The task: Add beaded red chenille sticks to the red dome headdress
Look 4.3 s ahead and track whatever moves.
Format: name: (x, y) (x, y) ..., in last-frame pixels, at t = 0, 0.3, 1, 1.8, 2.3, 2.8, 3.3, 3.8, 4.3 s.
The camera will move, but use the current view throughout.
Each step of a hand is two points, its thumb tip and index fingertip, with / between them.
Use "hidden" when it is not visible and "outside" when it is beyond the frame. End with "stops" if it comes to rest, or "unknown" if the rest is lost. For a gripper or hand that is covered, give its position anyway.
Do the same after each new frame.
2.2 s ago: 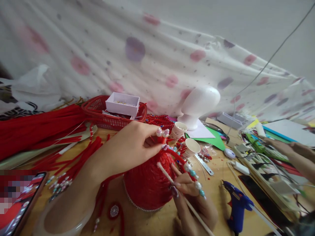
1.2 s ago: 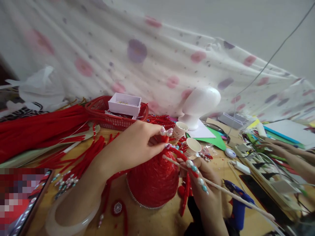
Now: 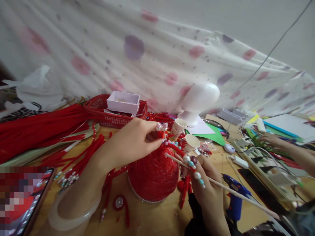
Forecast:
long wooden stick: (220, 185) (218, 184) (221, 186) (215, 189) (208, 190) (214, 195) (224, 194) (233, 226) (227, 228)
bunch of red chenille sticks with pink pearl tips: (161, 134) (160, 130) (159, 141) (158, 141) (154, 139) (155, 141) (154, 139) (147, 142) (139, 144)
left hand: (161, 139)/(165, 141) (160, 137)/(162, 143) (158, 145)/(164, 146) (163, 145)/(168, 147) (162, 142)/(163, 147) (164, 146)/(167, 149) (160, 146)/(166, 146) (157, 159)/(156, 150) (162, 174)/(161, 151)
right hand: (192, 158)/(188, 175) (181, 159)/(183, 175) (190, 156)/(186, 174) (181, 162)/(181, 171) (181, 166)/(179, 170) (179, 164)/(179, 172) (186, 165)/(187, 170) (195, 179)/(193, 179) (196, 179)/(194, 173)

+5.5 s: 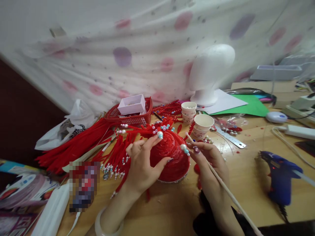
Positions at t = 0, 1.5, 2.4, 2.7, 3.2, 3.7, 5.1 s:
long wooden stick: (222, 184) hidden (210, 164) (210, 165) (216, 165) (215, 163) (214, 183)
bunch of red chenille sticks with pink pearl tips: (135, 130) (135, 130) (135, 130) (144, 136) (157, 125) (165, 124) (163, 119)
left hand: (166, 156)/(157, 135) (161, 153)/(163, 141) (144, 143)/(142, 143) (147, 135)/(149, 134) (156, 131)/(159, 132) (160, 132)/(160, 134) (160, 132)/(163, 131)

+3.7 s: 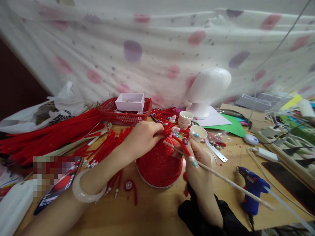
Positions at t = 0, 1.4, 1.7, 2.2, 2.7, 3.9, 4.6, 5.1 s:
long wooden stick: (217, 174) (213, 194) (197, 187) (201, 182) (213, 170) (186, 178) (191, 175) (206, 176)
bunch of red chenille sticks with pink pearl tips: (168, 129) (168, 124) (168, 125) (166, 124) (165, 124) (158, 124) stops
right hand: (183, 140)/(178, 156) (174, 152)/(175, 166) (171, 159)/(169, 165) (174, 153)/(171, 160) (170, 143)/(175, 157) (168, 157)/(166, 164) (169, 152)/(168, 161) (170, 148)/(174, 161)

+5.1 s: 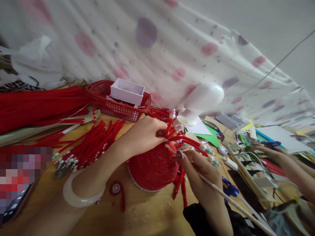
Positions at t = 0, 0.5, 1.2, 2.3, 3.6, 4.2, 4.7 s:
long wooden stick: (219, 191) (204, 198) (217, 208) (206, 194) (215, 187) (200, 195) (197, 192)
bunch of red chenille sticks with pink pearl tips: (170, 127) (171, 128) (172, 150) (183, 136) (184, 134) (185, 135) (188, 136)
left hand: (167, 137)/(167, 142) (166, 138)/(169, 139) (169, 147)/(169, 146) (172, 139)/(171, 143) (168, 137)/(164, 143) stops
right hand: (179, 155)/(180, 169) (178, 165)/(176, 174) (198, 181)/(192, 190) (194, 167)/(177, 167) (192, 157)/(175, 158) (189, 172)/(175, 170) (186, 171)/(179, 185)

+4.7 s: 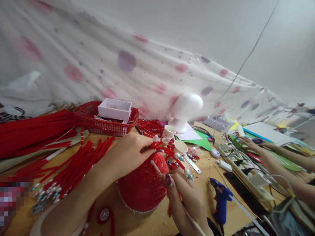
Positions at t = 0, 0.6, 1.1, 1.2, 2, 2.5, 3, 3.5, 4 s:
long wooden stick: (179, 199) (178, 200) (183, 203) (182, 203) (187, 213) (191, 220) (190, 218) (183, 202) (182, 204)
bunch of red chenille sticks with pink pearl tips: (158, 144) (156, 146) (154, 143) (150, 140) (134, 148) stops
left hand: (153, 148)/(151, 154) (152, 148)/(152, 154) (153, 153)/(150, 154) (153, 153)/(150, 154) (147, 174)/(149, 157) (155, 180)/(158, 157) (152, 179)/(153, 156) (151, 181)/(153, 164) (146, 173)/(154, 160)
right hand: (168, 179)/(163, 195) (174, 189)/(161, 189) (182, 190)/(169, 188) (179, 189)/(167, 182) (172, 179)/(167, 162) (168, 192)/(168, 171) (166, 196)/(167, 173) stops

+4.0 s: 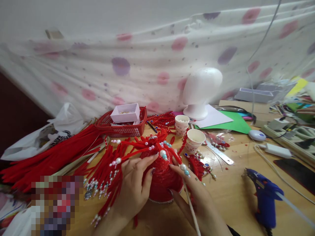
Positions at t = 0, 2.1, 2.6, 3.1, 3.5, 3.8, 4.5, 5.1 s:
long wooden stick: (189, 200) (203, 202) stops
bunch of beaded red chenille sticks: hidden hidden (121, 164) (78, 166) outside outside (145, 226) (141, 211)
left hand: (149, 169)/(154, 157) (99, 189)/(105, 187) (126, 164)/(123, 166) (89, 165)/(97, 170) outside (145, 199)/(159, 227) (134, 209)/(135, 198) (153, 216)/(155, 216)

